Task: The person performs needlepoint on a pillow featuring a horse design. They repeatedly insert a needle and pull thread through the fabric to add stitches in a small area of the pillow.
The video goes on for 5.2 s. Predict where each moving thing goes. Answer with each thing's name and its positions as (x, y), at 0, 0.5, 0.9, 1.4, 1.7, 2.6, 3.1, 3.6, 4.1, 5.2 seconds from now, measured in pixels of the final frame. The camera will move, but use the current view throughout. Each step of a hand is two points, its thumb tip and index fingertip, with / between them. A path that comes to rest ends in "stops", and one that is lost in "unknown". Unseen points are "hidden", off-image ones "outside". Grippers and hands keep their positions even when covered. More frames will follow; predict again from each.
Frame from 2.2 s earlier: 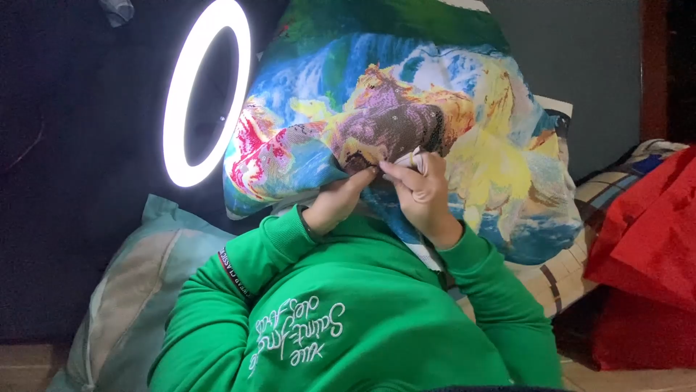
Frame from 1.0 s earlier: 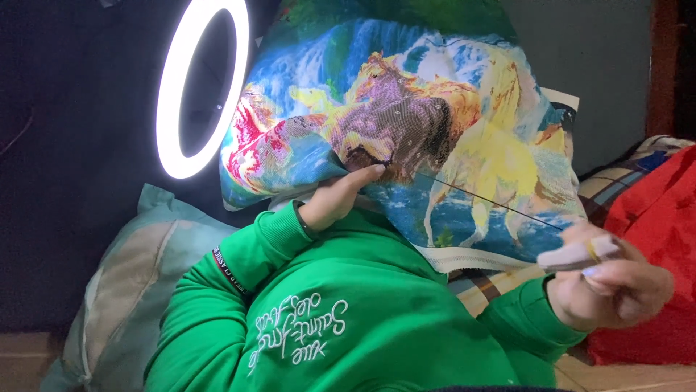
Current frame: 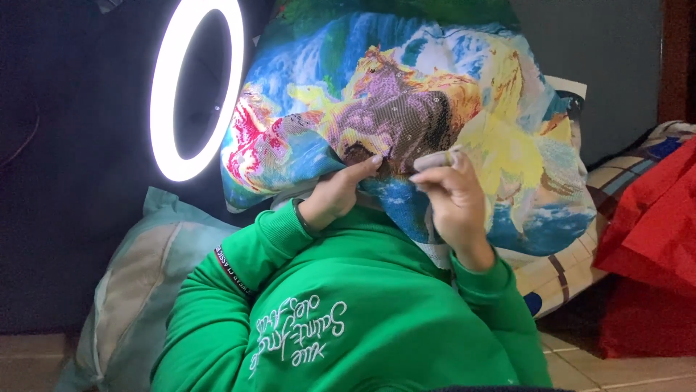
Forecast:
needle with dark thread: (409, 177) (396, 165) (414, 177) (395, 165) (395, 165) (396, 166) (395, 158) (442, 171) (663, 247) (393, 171)
left hand: (377, 157)/(381, 154) (377, 157)/(381, 149) (373, 159)/(381, 151) (374, 160)/(381, 154) (375, 162)/(381, 154) (377, 159)/(384, 152) (382, 168)/(390, 159) (385, 167)/(394, 167) (382, 169)/(385, 159) (380, 165)/(388, 171)
right hand: (424, 181)/(416, 178) (403, 171)/(404, 161) (438, 177)/(435, 175) (406, 172)/(403, 160) (405, 171)/(402, 160) (402, 164)/(405, 164) (405, 166)/(403, 146) (448, 171)/(453, 174) outside/(676, 267) (396, 180)/(391, 184)

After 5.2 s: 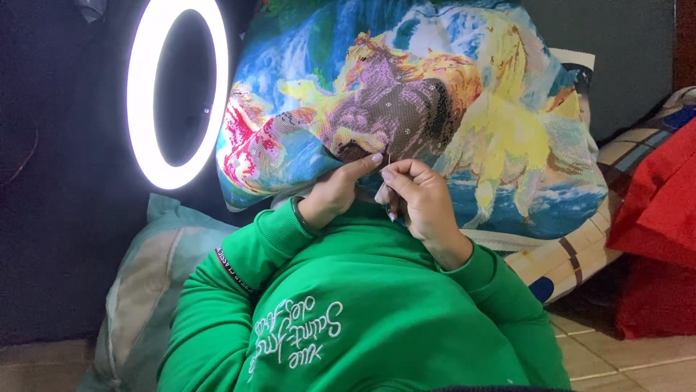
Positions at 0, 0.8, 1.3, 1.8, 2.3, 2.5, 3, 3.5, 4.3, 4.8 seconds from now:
needle with dark thread: (388, 162) (384, 166) (383, 167) (385, 164) (386, 163) (386, 163) (390, 154) (425, 157) (469, 135) (458, 154)
left hand: (374, 156)/(384, 162) (377, 153)/(384, 163) (374, 148)/(381, 144) (375, 148)/(380, 143) (375, 149)/(382, 145) (376, 149)/(382, 146) (377, 153)/(388, 142) (383, 152)/(390, 140) (383, 162)/(389, 148) (384, 161)/(385, 142)
right hand: (391, 171)/(387, 175) (390, 173)/(387, 176) (385, 174)/(383, 175) (388, 173)/(390, 171) (388, 171)/(391, 170) (387, 169)/(390, 169) (399, 164)/(410, 143) (436, 150)/(439, 152) (472, 133)/(473, 134) (465, 146)/(464, 149)

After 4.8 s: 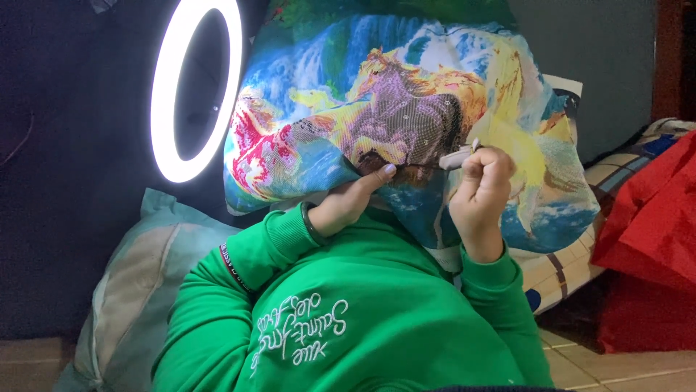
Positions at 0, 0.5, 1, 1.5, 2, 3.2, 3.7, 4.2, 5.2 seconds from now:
needle with dark thread: (462, 164) (467, 169) (487, 177) (500, 162) (487, 163) (543, 166) (663, 227) (572, 205) (406, 164)
right hand: (470, 157)/(469, 160) (481, 161)/(479, 165) (498, 170)/(500, 179) (510, 151)/(511, 161) (512, 153)/(505, 161) (556, 169)/(545, 171) outside/(688, 240) unknown

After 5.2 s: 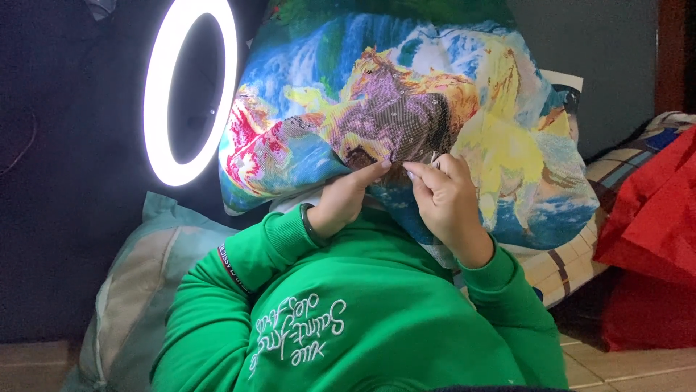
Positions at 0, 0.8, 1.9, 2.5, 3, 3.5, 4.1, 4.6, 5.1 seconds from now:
needle with dark thread: (401, 164) (399, 165) (388, 162) (406, 171) (673, 263) (413, 176) (398, 168) stops
right hand: (416, 177)/(408, 163) (413, 177)/(404, 165) (402, 168)/(396, 152) (423, 165)/(413, 166) outside/(684, 275) (432, 178)/(421, 171) (408, 175)/(406, 165) (408, 175)/(405, 165) (404, 170)/(408, 166)

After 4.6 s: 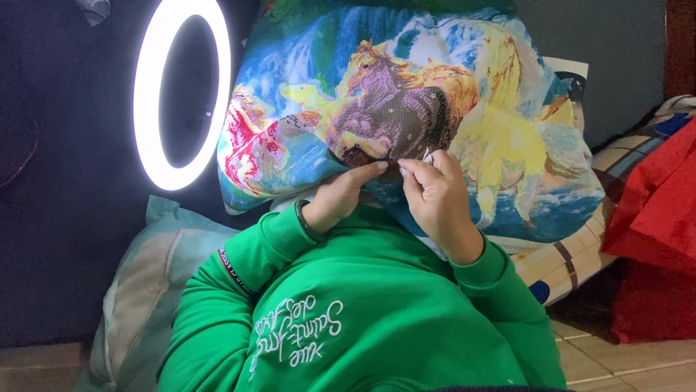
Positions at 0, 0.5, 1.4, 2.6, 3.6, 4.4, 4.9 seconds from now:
needle with dark thread: (395, 163) (395, 163) (394, 162) (611, 214) (417, 156) (393, 159) (393, 158)
right hand: (406, 170)/(403, 161) (402, 165)/(406, 162) (399, 167)/(402, 163) (581, 194)/(589, 200) (423, 158)/(418, 156) (403, 166)/(401, 153) (404, 166)/(400, 153)

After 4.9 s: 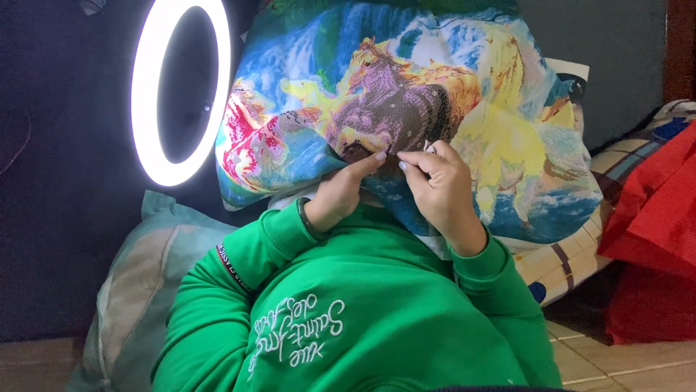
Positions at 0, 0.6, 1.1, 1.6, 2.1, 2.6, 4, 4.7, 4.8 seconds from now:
needle with dark thread: (395, 156) (395, 155) (395, 155) (397, 154) (395, 158) (392, 151) (577, 209) (694, 221) (669, 196)
left hand: (378, 155)/(386, 148) (378, 155)/(384, 143) (379, 155)/(385, 144) (377, 150)/(380, 151) (377, 154)/(383, 151) (380, 160)/(387, 152) (400, 172)/(410, 158) (395, 171)/(401, 156) (390, 168)/(396, 154)
right hand: (406, 164)/(402, 151) (406, 163)/(401, 152) (404, 161)/(401, 151) (404, 156)/(406, 155) (405, 156)/(405, 156) (395, 153)/(402, 139) (611, 221)/(617, 222) (692, 189)/(695, 194) (690, 188)/outside

